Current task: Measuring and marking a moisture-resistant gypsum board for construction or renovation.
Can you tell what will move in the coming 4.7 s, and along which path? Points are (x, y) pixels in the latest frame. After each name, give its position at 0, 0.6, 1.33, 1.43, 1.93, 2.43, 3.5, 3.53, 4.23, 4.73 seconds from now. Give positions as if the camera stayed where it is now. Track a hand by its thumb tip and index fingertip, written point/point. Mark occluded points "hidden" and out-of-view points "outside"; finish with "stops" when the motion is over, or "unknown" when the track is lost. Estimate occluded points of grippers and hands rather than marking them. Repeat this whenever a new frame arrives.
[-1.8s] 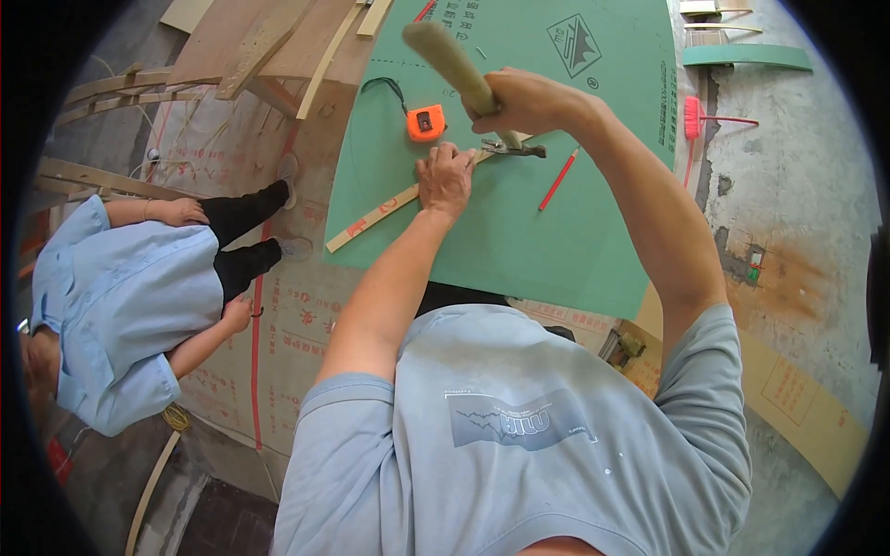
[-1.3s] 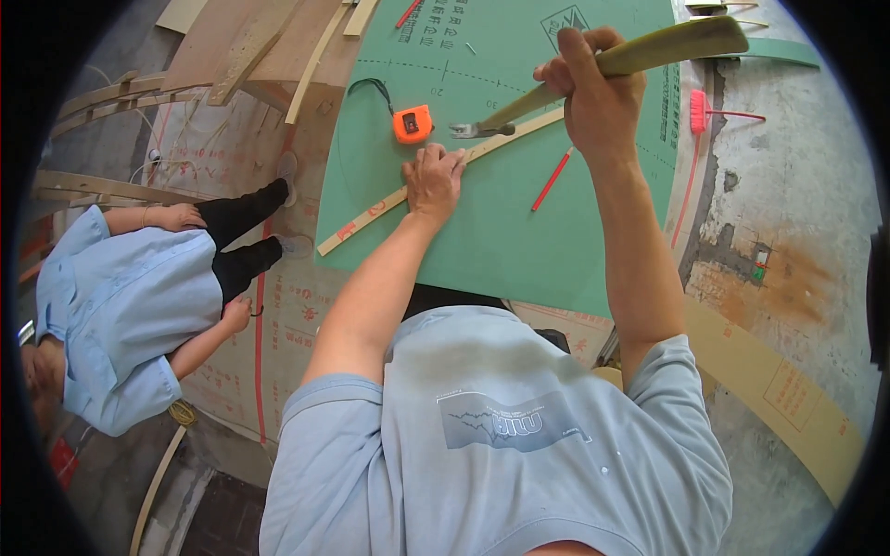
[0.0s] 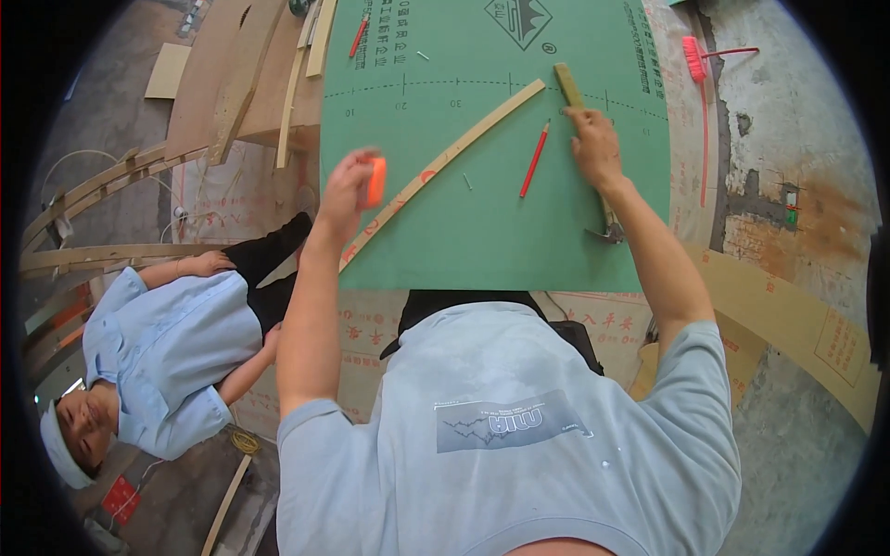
orange tape measure: (373, 182) (440, 262) (341, 298) (339, 296) (333, 291) hidden hidden hidden hidden (335, 285)
red carpenter pencil: (534, 160) (458, 221) (481, 147) (478, 151) (483, 159) (490, 155) (516, 145) (521, 140) (485, 164) (480, 166)
left hand: (372, 163)/(380, 153) (451, 244)/(442, 219) (363, 270)/(355, 287) (360, 267)/(350, 285) (356, 265)/(348, 281) (362, 267)/(391, 222) stops
right hand: (575, 134)/(570, 113) (469, 243)/(471, 237) (457, 167)/(470, 164) (455, 169)/(469, 165) (460, 170)/(471, 171) (466, 167)/(477, 169) (500, 150)/(491, 157) (505, 144)/(494, 153) (474, 170)/(477, 164) (472, 174)/(469, 166)

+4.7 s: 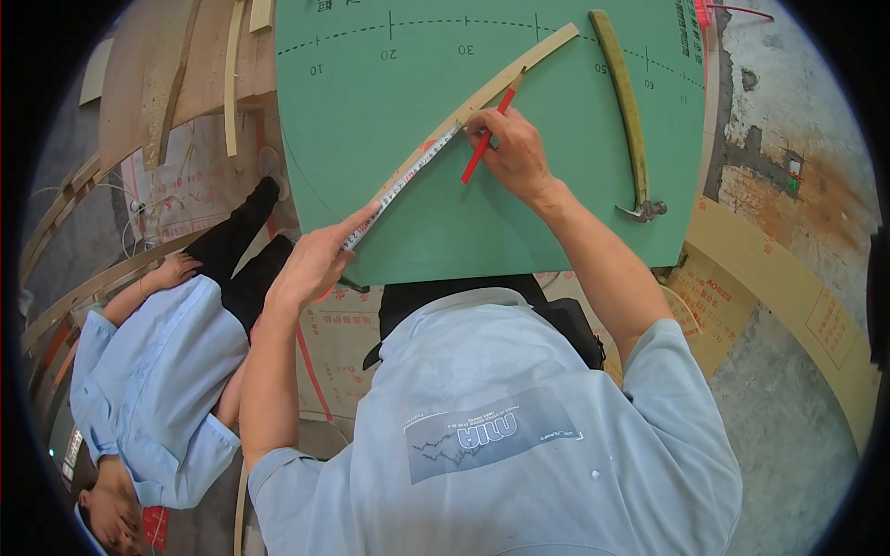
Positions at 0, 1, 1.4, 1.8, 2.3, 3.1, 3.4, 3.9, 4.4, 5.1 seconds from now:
orange tape measure: (324, 293) hidden hidden hidden hidden hidden hidden hidden hidden (311, 351)
red carpenter pencil: (491, 129) (480, 69) (466, 70) (468, 70) (465, 70) (492, 139) (491, 134) (491, 133) (490, 132) (518, 117)
left hand: (345, 258)/(375, 204) (339, 250)/(377, 199) (342, 253)/(373, 201) (340, 251)/(374, 202) (341, 248)/(373, 202) (340, 247)/(374, 200) (341, 249)/(373, 201) (342, 251)/(373, 200) (341, 250)/(373, 200) (330, 309)/(336, 258)
right hand: (476, 135)/(474, 127) (449, 90)/(453, 102) (448, 104)/(455, 108) (446, 103)/(453, 109) (446, 103)/(452, 110) (474, 137)/(470, 126) (469, 130)/(468, 122) (471, 127)/(467, 117) (469, 126)/(469, 117) (467, 127)/(461, 125)

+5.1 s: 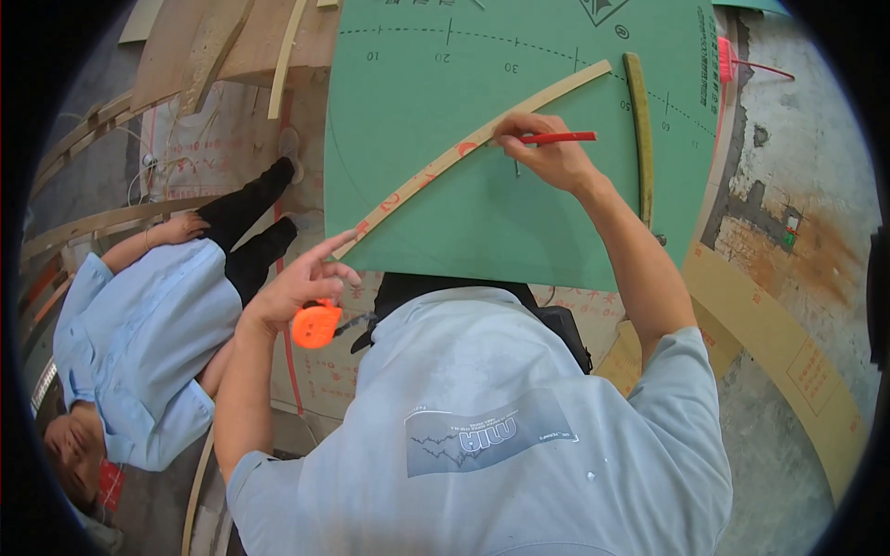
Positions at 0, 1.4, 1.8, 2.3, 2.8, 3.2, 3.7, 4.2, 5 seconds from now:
claw hammer with yellow-green handle: (644, 146) (644, 146) (644, 146) (644, 146) (644, 146) (644, 146) (636, 133) (626, 152) (322, 1)
orange tape measure: (316, 325) (371, 256) (336, 289) (239, 48) outside (264, 1) stops
red carpenter pencil: (549, 138) (535, 138) (531, 138) (580, 188) (576, 163) stops
thin wooden strip with red print: (464, 147) (464, 147) (464, 147) (464, 147) (464, 147) (464, 147) (460, 143) (208, 106) (166, 75)
left hand: (346, 285)/(356, 239) (370, 213)/(377, 200) (317, 250)/(349, 238) (257, 41)/(242, 36) outside (477, 208)/(501, 196) (450, 157)/(438, 140) (224, 125)/(217, 132) (161, 76)/(161, 75)
right hand: (503, 138)/(496, 136) (495, 136)/(493, 132) (494, 134)/(493, 131) (584, 173)/(574, 151) (511, 175)/(523, 173) (488, 208)/(494, 201) (637, 146)/(639, 150) (645, 163)/(640, 162) (312, 53)/outside

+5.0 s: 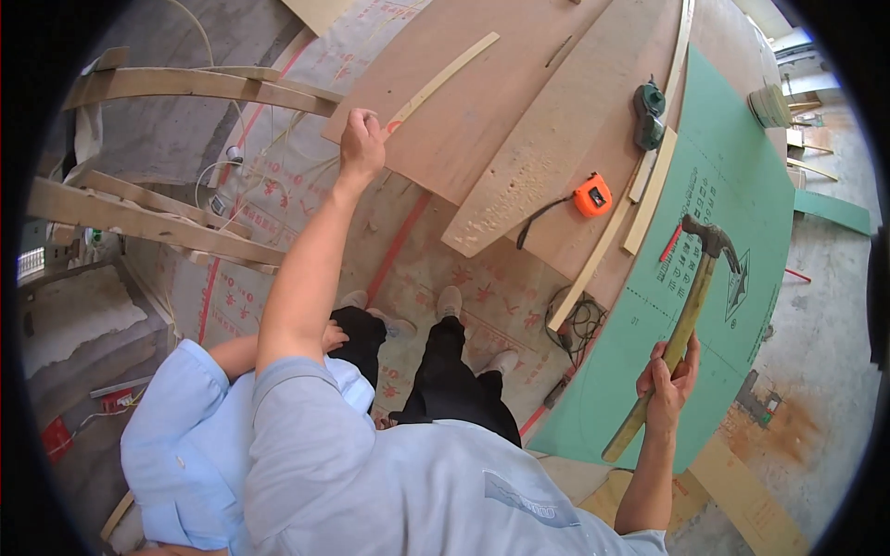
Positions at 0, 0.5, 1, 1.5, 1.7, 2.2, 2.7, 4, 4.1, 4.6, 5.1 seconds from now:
claw hammer with yellow-green handle: (684, 325) (628, 263) (508, 183) (451, 142) (445, 141) (445, 143) (467, 165) (412, 170) (392, 172) stops
thin wooden strip with red print: (391, 126) (401, 120) (403, 117) (406, 113) (408, 114) (404, 117) (405, 114) (361, 150) stops
left hand: (378, 118)/(372, 113) (397, 111)/(396, 109) (401, 111)/(399, 111) (403, 114)/(401, 114) (407, 114)/(403, 114) (405, 117)/(402, 117) (403, 117)/(404, 114) (361, 189)/(351, 168) (362, 188)/(353, 167) stops
right hand: (658, 357)/(687, 322) (602, 311)/(628, 259) (509, 249)/(518, 187) (474, 192)/(457, 132) (471, 193)/(452, 137) (473, 198)/(450, 139) (488, 216)/(476, 161) (452, 229)/(424, 171) (437, 228)/(404, 174) (431, 220)/(398, 174) (427, 221)/(393, 167)

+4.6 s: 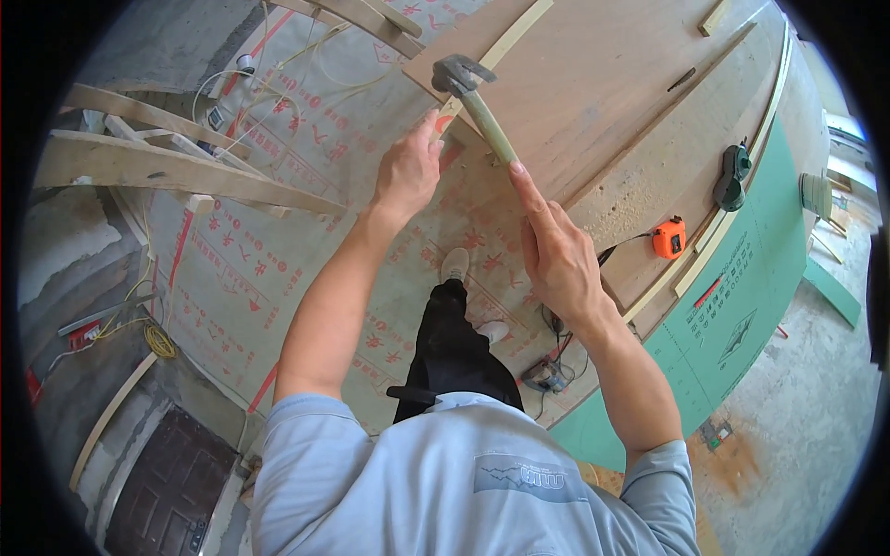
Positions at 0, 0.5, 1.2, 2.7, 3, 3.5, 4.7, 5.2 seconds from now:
claw hammer with yellow-green handle: (506, 153) (530, 145) (542, 145) (646, 259) (685, 352) (628, 474) (616, 476) (686, 490)
thin wooden strip with red print: (451, 108) (449, 110) (448, 106) (439, 126) (563, 180) (670, 358) (669, 366) (667, 369)
left hand: (438, 141)/(430, 111) (436, 143)/(429, 114) (434, 145)/(427, 115) (431, 148)/(446, 131) (549, 201)/(573, 195) (662, 366)/(665, 357) (662, 379)/(671, 368) (655, 379)/(670, 372)
right hand: (532, 227)/(517, 165) (528, 227)/(523, 160) (528, 234)/(522, 162) (577, 292)/(604, 245) (608, 359)/(631, 330) (584, 457)/(600, 448) (581, 468)/(594, 456) (635, 449)/(666, 447)

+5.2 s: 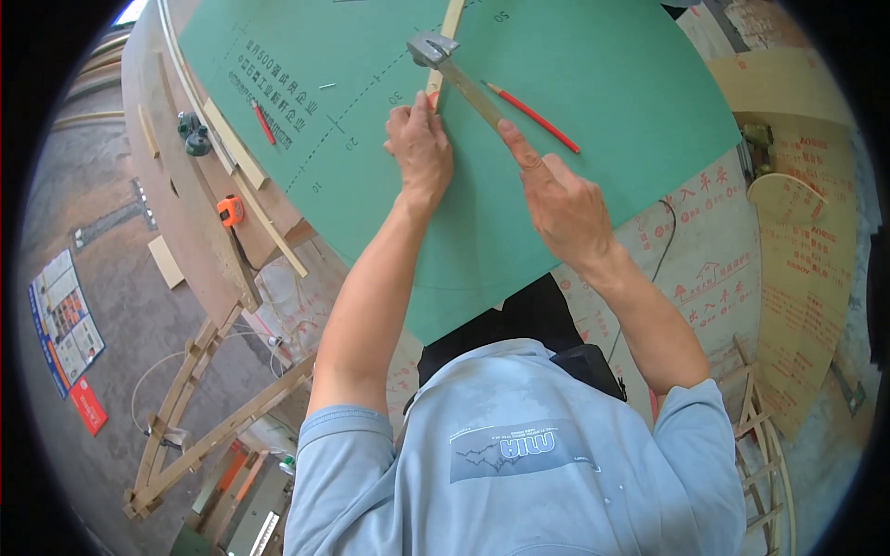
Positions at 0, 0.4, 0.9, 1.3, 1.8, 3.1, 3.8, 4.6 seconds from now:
claw hammer with yellow-green handle: (498, 121) (445, 124) (427, 127) (422, 177) (302, 271) (221, 264) (222, 306) (222, 306)
red carpenter pencil: (534, 117) (534, 117) (534, 117) (534, 117) (534, 117) hidden (608, 306) (567, 298)
thin wooden strip with red print: (432, 92) (440, 91) (447, 90) (441, 93) (427, 115) (461, 121) (473, 114) (474, 117)
left hand: (434, 120)/(424, 94) (441, 116)/(428, 92) (446, 105)/(437, 93) (438, 107)/(422, 93) (300, 213)/(295, 210) (213, 234)/(207, 238) (547, 203)/(571, 195) (545, 208)/(563, 205)
right hand: (537, 182)/(507, 125) (540, 171)/(495, 120) (540, 166)/(498, 115) (518, 165)/(499, 112) (426, 189)/(446, 160) (489, 232)/(512, 230) (599, 295)/(615, 269) (570, 259)/(573, 247)

